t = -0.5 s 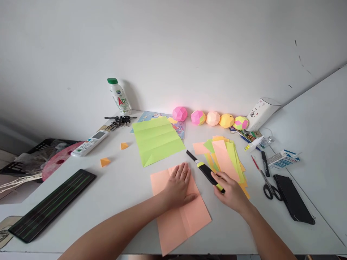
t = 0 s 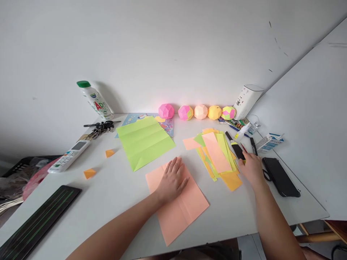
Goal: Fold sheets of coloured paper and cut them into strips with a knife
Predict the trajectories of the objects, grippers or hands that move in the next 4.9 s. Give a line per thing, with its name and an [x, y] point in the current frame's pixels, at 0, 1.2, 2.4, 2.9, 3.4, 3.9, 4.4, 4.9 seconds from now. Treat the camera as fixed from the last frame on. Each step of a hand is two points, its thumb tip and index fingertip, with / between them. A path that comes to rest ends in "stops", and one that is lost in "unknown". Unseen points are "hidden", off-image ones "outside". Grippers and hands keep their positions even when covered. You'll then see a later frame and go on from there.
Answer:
peach paper sheet: [177, 202] [179, 194] [196, 178] [187, 186] [183, 193] stops
peach paper strip: hidden [243, 141] [216, 153] stops
left hand: [187, 177]/[185, 164] [175, 166]/[179, 158] [184, 177]/[182, 164] [175, 171]/[182, 166] [179, 170]/[184, 163] [183, 174]/[184, 165] [179, 169]/[182, 166] [178, 171]/[180, 164]
right hand: [240, 156]/[238, 149] [247, 158]/[248, 147] [207, 173]/[203, 167] [198, 204]/[191, 176] [189, 207]/[183, 184] [193, 200]/[186, 188] [185, 172]/[182, 173] [189, 179]/[187, 182]

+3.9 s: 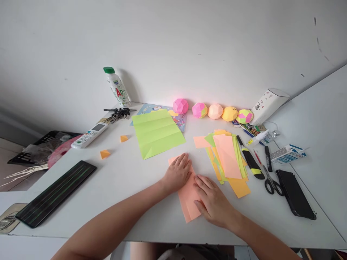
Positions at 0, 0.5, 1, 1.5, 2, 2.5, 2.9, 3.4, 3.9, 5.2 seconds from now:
black and yellow utility knife: [250, 160] [250, 160] [250, 160] [250, 160] [247, 156] [244, 198] [226, 220] [228, 214] [227, 213] [226, 211]
peach paper sheet: [188, 191] [190, 192] [189, 190] [189, 187] [188, 183] [188, 180] [188, 180] [187, 181] [182, 178] hidden
left hand: [190, 171]/[192, 162] [187, 166]/[190, 163] [186, 167]/[188, 161] [185, 165]/[187, 158] [188, 171]/[191, 171] [189, 170]/[191, 169] [189, 170]/[190, 169] [189, 175]/[189, 172] [195, 181]/[193, 170] unknown
right hand: [197, 199]/[192, 186] [192, 169]/[189, 170] [196, 178]/[193, 180] [218, 220]/[214, 224] [248, 163]/[249, 156] [259, 210]/[249, 197] [250, 233]/[234, 220] [244, 230]/[232, 216] [240, 229]/[228, 215] [241, 225]/[227, 213]

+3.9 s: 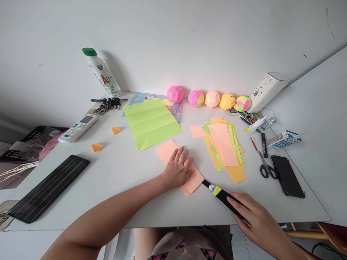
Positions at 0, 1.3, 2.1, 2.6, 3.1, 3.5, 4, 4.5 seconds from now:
black and yellow utility knife: [224, 197] [223, 195] [222, 194] [218, 188] [219, 190] [213, 177] [215, 185] [209, 173]
peach paper sheet: [181, 168] hidden hidden [184, 173] [186, 175] [186, 175] [188, 182] [189, 183]
right hand: [237, 211]/[226, 199] [237, 207]/[224, 197] [236, 206]/[223, 197] [233, 199]/[220, 189] [233, 202]/[220, 193] [226, 185]/[213, 179] [230, 197]/[218, 189] [222, 181]/[210, 174]

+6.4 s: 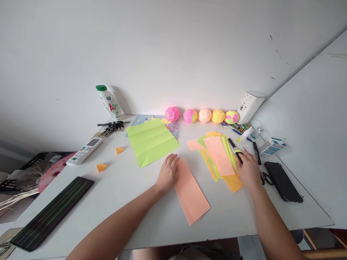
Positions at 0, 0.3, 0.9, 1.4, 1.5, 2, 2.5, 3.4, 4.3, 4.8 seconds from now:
peach paper strip: hidden hidden [196, 172] [205, 158] [222, 149] [216, 156] stops
left hand: [176, 166]/[181, 157] [180, 168]/[176, 156] [180, 168]/[174, 156] [179, 169]/[174, 157] [179, 168]/[174, 157] [180, 168]/[174, 157] [182, 169]/[188, 167] [184, 174]/[181, 165] [176, 171]/[180, 169] [188, 179]/[180, 166]
right hand: [235, 159]/[229, 152] [190, 209]/[185, 184] [199, 190]/[196, 170] [221, 162]/[213, 157] [236, 158]/[230, 147] [206, 172]/[203, 165] [199, 182]/[193, 178] [196, 185]/[190, 189] [193, 181]/[188, 179] [212, 206]/[203, 202]

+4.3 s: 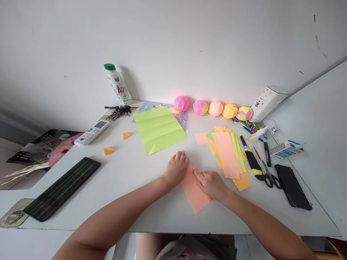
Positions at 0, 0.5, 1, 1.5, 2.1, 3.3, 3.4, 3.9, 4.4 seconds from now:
black and yellow utility knife: [252, 160] [252, 160] [252, 160] [250, 156] [227, 215] [224, 209] [224, 209] [226, 207] [226, 207]
peach paper sheet: [192, 186] [194, 187] [191, 180] [187, 178] [187, 177] [183, 174] stops
left hand: [182, 164]/[186, 162] [194, 172]/[187, 159] [191, 167]/[187, 157] [196, 174]/[190, 164] [196, 172]/[192, 163] [201, 183]/[193, 161] stops
right hand: [199, 176]/[194, 173] [217, 203]/[208, 198] [245, 171]/[241, 166] [251, 162]/[252, 156] [245, 234]/[233, 218] [238, 229]/[226, 215] [238, 229]/[226, 214] [241, 225]/[228, 213] [242, 225]/[229, 212]

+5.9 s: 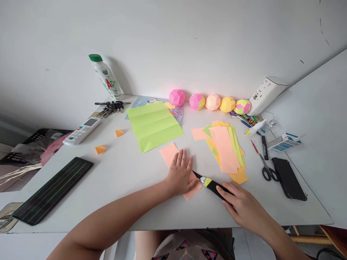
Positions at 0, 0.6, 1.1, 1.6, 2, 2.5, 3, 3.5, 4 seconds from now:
black and yellow utility knife: [214, 187] [219, 197] [214, 189] [211, 183] [210, 183] [209, 180] [205, 173] [202, 167] [203, 153]
peach paper sheet: [181, 171] [186, 179] [187, 179] [187, 180] [189, 185] [190, 186] stops
right hand: [226, 197]/[215, 189] [232, 210]/[220, 200] [226, 200]/[216, 191] [223, 192]/[212, 184] [221, 193]/[211, 184] [221, 190]/[210, 183] [216, 182]/[206, 175] [213, 176]/[203, 169] [213, 163]/[206, 155]

